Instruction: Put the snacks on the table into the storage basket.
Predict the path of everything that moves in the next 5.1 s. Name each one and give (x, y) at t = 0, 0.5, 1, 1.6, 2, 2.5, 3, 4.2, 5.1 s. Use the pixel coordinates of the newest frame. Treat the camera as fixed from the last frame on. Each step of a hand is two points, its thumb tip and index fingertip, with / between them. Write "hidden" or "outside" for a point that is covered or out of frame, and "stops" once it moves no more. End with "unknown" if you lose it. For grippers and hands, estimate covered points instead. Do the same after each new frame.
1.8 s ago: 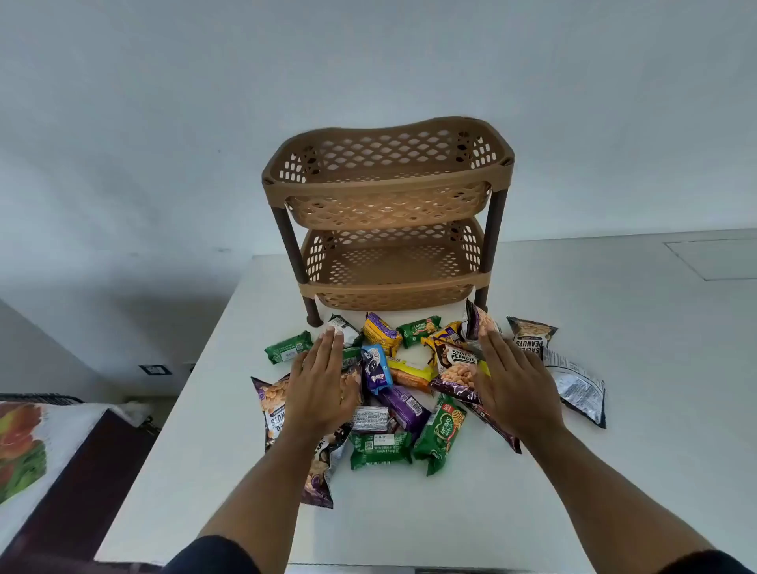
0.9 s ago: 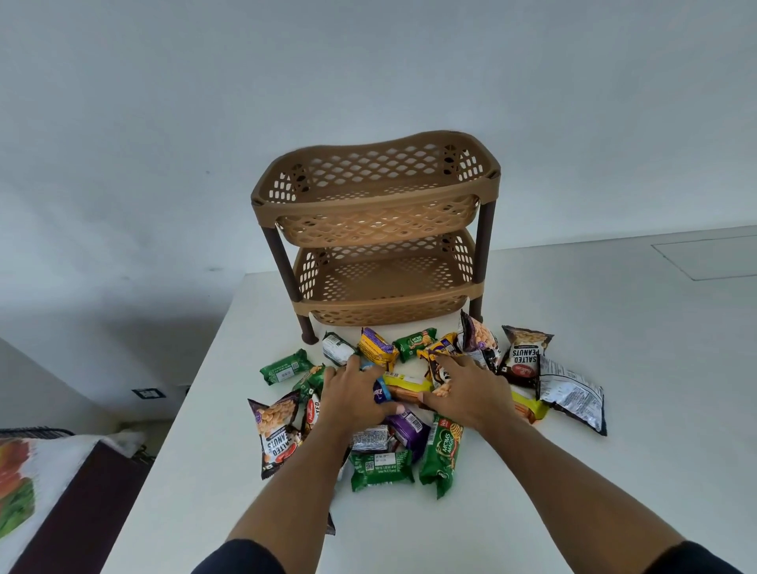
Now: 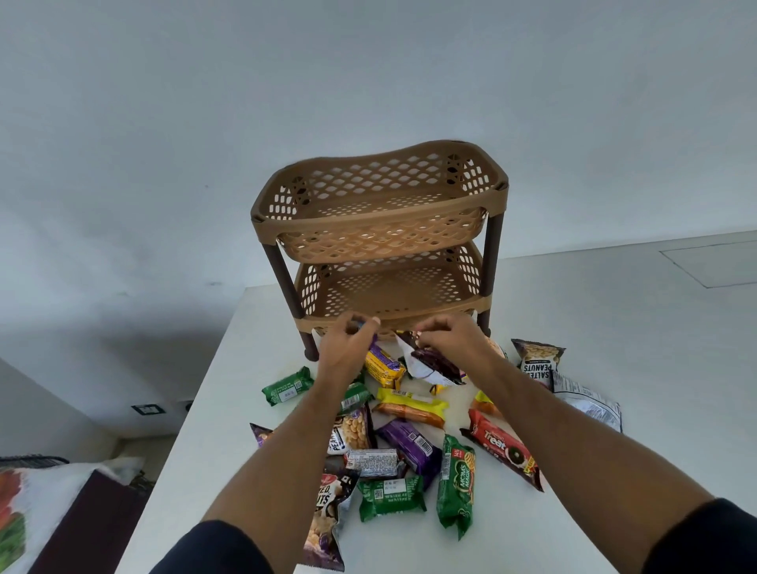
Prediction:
blue cookie packet: (361, 328) (390, 293) (389, 287) (398, 286) stops
salted peanuts bag: (428, 361) (421, 298) (431, 285) (427, 294) (427, 294) (427, 294) (427, 294) hidden (440, 288)
long yellow-orange packet: (412, 407) (412, 407) (412, 407) (412, 407) (412, 407) (423, 413) (428, 399) (352, 288) (352, 311)
red Treat biscuit packet: (503, 449) (503, 449) (503, 449) (503, 449) (503, 449) (503, 449) (504, 445) (398, 291) (393, 305)
left hand: (377, 319)/(372, 328) (390, 275)/(384, 279) (399, 275)/(404, 286) (412, 303)/(409, 304) (433, 404)/(419, 374) (414, 418)/(419, 393) (422, 412)/(427, 378) (361, 296)/(352, 289) (343, 311)/(341, 302)
right hand: (419, 340)/(417, 335) (432, 275)/(430, 280) (442, 271)/(443, 277) (441, 293)/(435, 299) (456, 386)/(469, 369) (476, 434)/(469, 368) (482, 448)/(469, 380) (408, 282)/(414, 277) (403, 304)/(409, 278)

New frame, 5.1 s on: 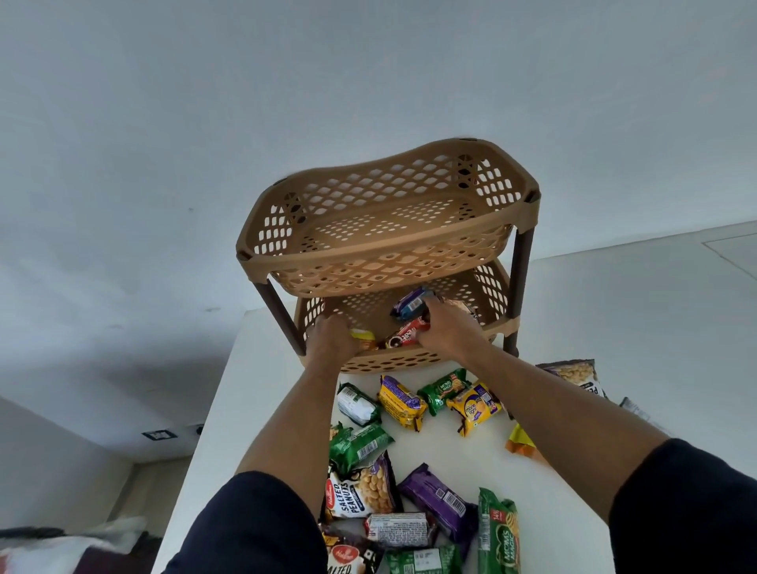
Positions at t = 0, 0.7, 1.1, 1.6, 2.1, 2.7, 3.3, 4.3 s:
salted peanuts bag: (360, 489) (360, 489) (365, 498) (367, 489) (355, 471) (347, 320) (300, 171) hidden
white and red snack packet: (397, 529) (397, 529) (397, 529) (395, 529) (392, 511) (399, 358) (393, 177) (394, 225)
left hand: (351, 342)/(348, 330) (401, 462)/(370, 444) (363, 514)/(357, 468) (362, 509)/(365, 465) (363, 477)/(354, 444) (357, 313)/(347, 303) (300, 182)/(278, 163) (343, 235)/(338, 218)
right hand: (419, 333)/(423, 300) (415, 475)/(425, 458) (418, 572)/(408, 502) (406, 551)/(379, 501) (410, 531)/(397, 490) (411, 363)/(401, 338) (399, 179)/(410, 153) (408, 201)/(404, 198)

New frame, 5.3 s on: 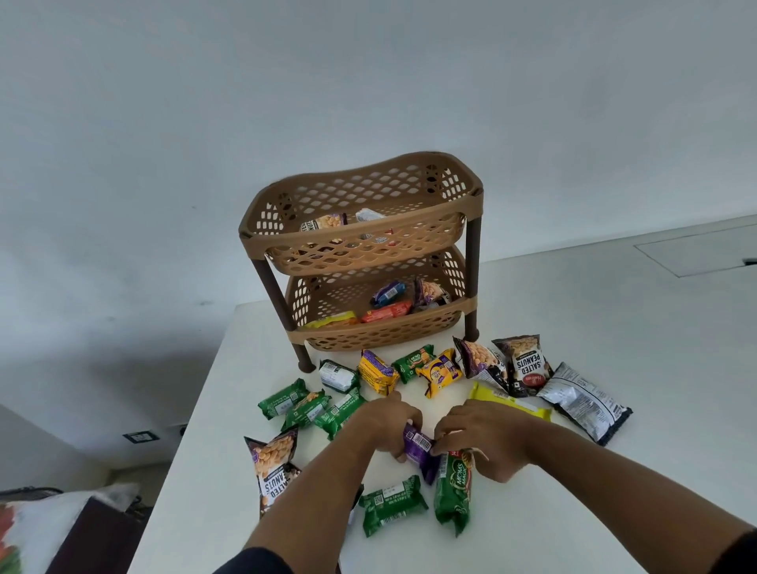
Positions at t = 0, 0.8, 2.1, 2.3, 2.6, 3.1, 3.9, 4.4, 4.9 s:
purple biscuit packet: (419, 450) (426, 335) (402, 199) (404, 211) (408, 232) stops
long green biscuit packet: (454, 486) (434, 412) (446, 183) (451, 183) (449, 195) stops
small yellow and purple packet: (440, 372) (440, 372) (440, 372) (440, 372) (440, 372) (440, 372) (440, 372) (442, 372) (380, 322)
salted peanuts bag: (480, 361) (480, 361) (480, 361) (480, 361) (480, 361) (480, 361) (480, 361) (471, 359) (432, 334)
left hand: (397, 463)/(413, 428) (418, 356)/(418, 334) (406, 195)/(383, 194) (410, 207)/(395, 203) (407, 186)/(404, 184) (466, 288)/(459, 286) (445, 394)/(437, 355) (442, 392)/(433, 361) (371, 318)/(366, 318)
right hand: (483, 460)/(435, 448) (449, 421)/(433, 389) (438, 194)/(452, 170) (434, 195)/(455, 169) (448, 177)/(456, 161) (485, 261)/(480, 260) (481, 384)/(482, 344) (475, 374)/(478, 352) (433, 350)/(430, 320)

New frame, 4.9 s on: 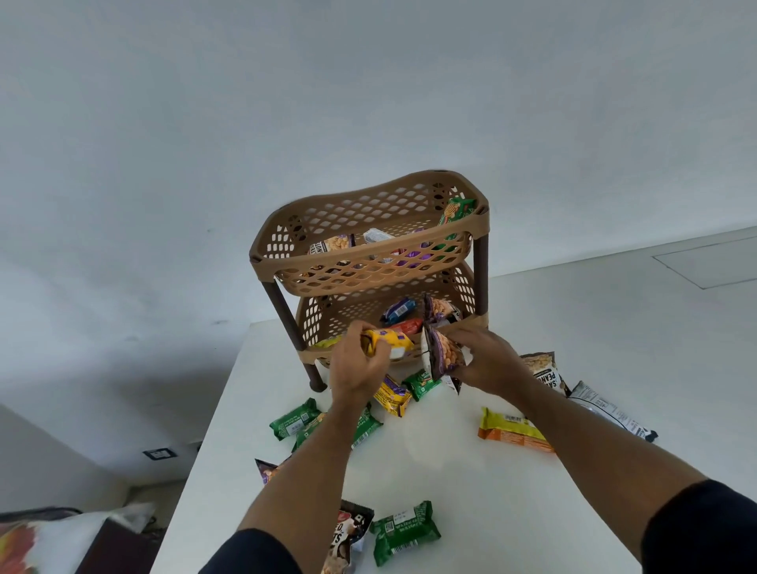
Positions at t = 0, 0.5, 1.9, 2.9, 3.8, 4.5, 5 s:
small yellow and purple packet: (388, 342) (343, 328) hidden (327, 330) stops
salted peanuts bag: (441, 354) (385, 329) (365, 311) stops
long yellow-orange packet: (516, 430) (516, 430) (516, 430) (531, 437) (443, 398) (383, 328) (376, 314)
silver-backed snack bag: (610, 412) hidden hidden (610, 432) (591, 410) (428, 323) (414, 291)
left hand: (379, 338)/(374, 338) (343, 336)/(331, 315) (349, 326)/(349, 313) (507, 449)/(506, 424) (424, 410)/(423, 387) (375, 334)/(367, 331) (375, 313)/(367, 312)
right hand: (443, 370)/(439, 339) (400, 327)/(389, 308) (417, 324)/(413, 323) (563, 415)/(583, 375) (542, 418)/(535, 381) (423, 309)/(433, 310) (428, 277)/(437, 283)

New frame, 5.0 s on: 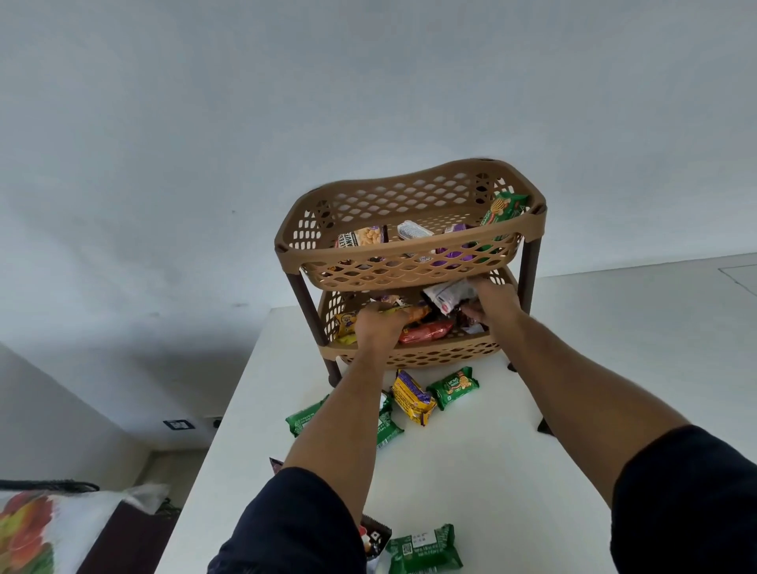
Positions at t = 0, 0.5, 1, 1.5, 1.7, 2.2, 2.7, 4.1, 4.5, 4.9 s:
small green cookie packet: (453, 386) (453, 386) (453, 386) (466, 383) (475, 392) (481, 383) (453, 255) (392, 227) stops
salted peanuts bag: (545, 426) (545, 426) (545, 426) (574, 409) (566, 408) (541, 400) (468, 361) (477, 203) (468, 206) (468, 206)
left hand: (404, 313)/(395, 310) (405, 325)/(390, 299) (453, 366)/(459, 369) (469, 415)/(454, 371) (474, 418)/(461, 389) (479, 396)/(472, 370) (444, 268)/(438, 242) (365, 187)/(357, 183) (352, 260)/(351, 262) (376, 448)/(344, 436)
right hand: (465, 278)/(473, 284) (470, 305)/(466, 284) (509, 350)/(510, 351) (555, 431)/(571, 378) (557, 446)/(573, 383) (548, 408)/(548, 385) (491, 373)/(482, 344) (495, 182)/(499, 168) (468, 237)/(471, 239) (403, 438)/(398, 411)

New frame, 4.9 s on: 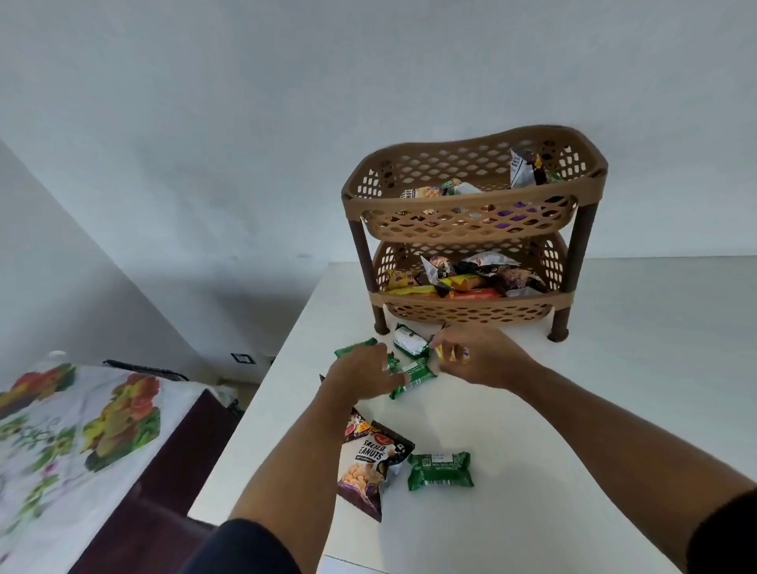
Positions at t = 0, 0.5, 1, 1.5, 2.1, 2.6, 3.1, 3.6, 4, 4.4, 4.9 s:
salted peanuts bag: (371, 465) (371, 474) (375, 454) (379, 319) (391, 150) (406, 144) (389, 186) stops
green biscuit packet: (440, 470) (440, 470) (444, 444) (451, 302) (482, 138) (494, 157) (493, 182) stops
salted peanuts bag: (354, 424) (354, 424) (354, 424) (354, 424) (354, 424) (354, 424) (354, 424) (354, 424) (354, 424) (330, 417) (340, 421)
left hand: (410, 379)/(383, 368) (410, 482)/(362, 446) (391, 457)/(376, 437) (382, 310)/(385, 300) (390, 138)/(383, 158) (420, 131)/(395, 138) (410, 143)/(386, 136) (375, 183)/(365, 176) (348, 384)/(314, 357) (358, 413)/(332, 404) (359, 416)/(346, 401)
right hand: (434, 370)/(433, 349) (437, 485)/(425, 431) (447, 464)/(438, 434) (449, 310)/(444, 290) (472, 152)/(489, 121) (501, 164)/(505, 155) (499, 147)/(501, 129) (408, 230)/(409, 224) (423, 365)/(406, 349) (428, 384)/(412, 368) (427, 391)/(415, 372)

